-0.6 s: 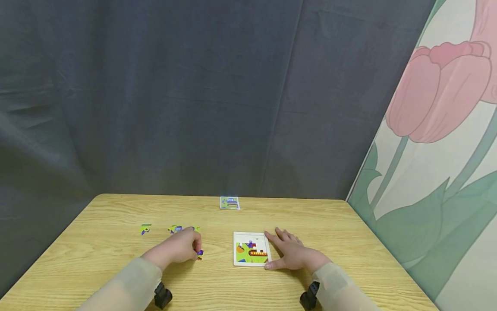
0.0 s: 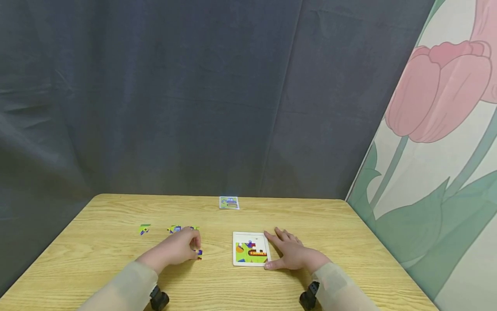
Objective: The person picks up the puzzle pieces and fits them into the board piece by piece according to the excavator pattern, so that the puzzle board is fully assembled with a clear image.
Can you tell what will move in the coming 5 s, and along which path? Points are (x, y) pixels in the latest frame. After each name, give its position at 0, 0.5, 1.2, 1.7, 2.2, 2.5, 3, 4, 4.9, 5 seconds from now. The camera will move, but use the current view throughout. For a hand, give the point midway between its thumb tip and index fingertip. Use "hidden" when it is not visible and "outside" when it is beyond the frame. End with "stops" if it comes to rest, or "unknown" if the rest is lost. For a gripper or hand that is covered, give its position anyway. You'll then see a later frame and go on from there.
purple and red puzzle piece: (198, 254) (196, 254) (225, 247) (253, 242) (258, 243) stops
left hand: (202, 254) (198, 255) (230, 242) (260, 239) (265, 240) (266, 241) (266, 244) (265, 247) (176, 223) (167, 224)

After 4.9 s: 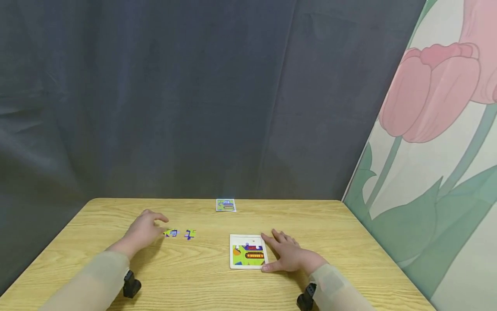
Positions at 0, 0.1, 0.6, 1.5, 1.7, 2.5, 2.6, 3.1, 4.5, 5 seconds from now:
green puzzle piece with excavator arm: (139, 232) (139, 232) (139, 232) (142, 232) (148, 232) (206, 229) (211, 230) (229, 235) (237, 241) (238, 241)
left hand: (173, 226) (163, 227) (146, 233) (146, 230) (151, 227) (208, 223) (214, 225) (232, 230) (241, 238) (242, 240)

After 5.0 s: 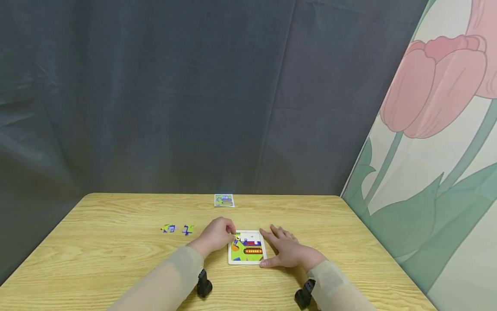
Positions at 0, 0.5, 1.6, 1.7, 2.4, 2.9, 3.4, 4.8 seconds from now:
puzzle piece with blue cab window: (168, 228) (168, 228) (169, 229) (169, 230) (175, 231) (200, 226) (236, 230) (246, 237)
left hand: (240, 236) (231, 227) (175, 230) (175, 230) (179, 226) (206, 221) (242, 224) (251, 234)

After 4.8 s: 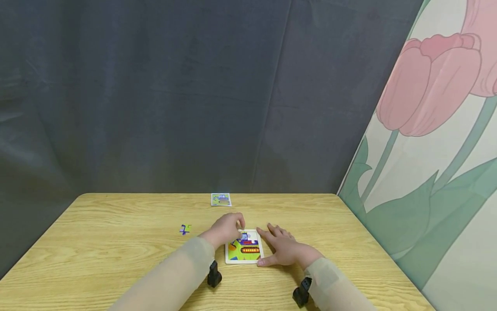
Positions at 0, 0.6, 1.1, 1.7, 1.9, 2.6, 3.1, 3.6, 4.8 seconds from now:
green puzzle piece with blue stripe: (186, 229) (186, 229) (185, 229) (185, 229) (186, 229) (210, 227) (242, 231) (253, 233) hidden
left hand: (248, 233) (238, 230) (197, 227) (188, 230) (189, 229) (213, 220) (244, 225) (257, 229) unknown

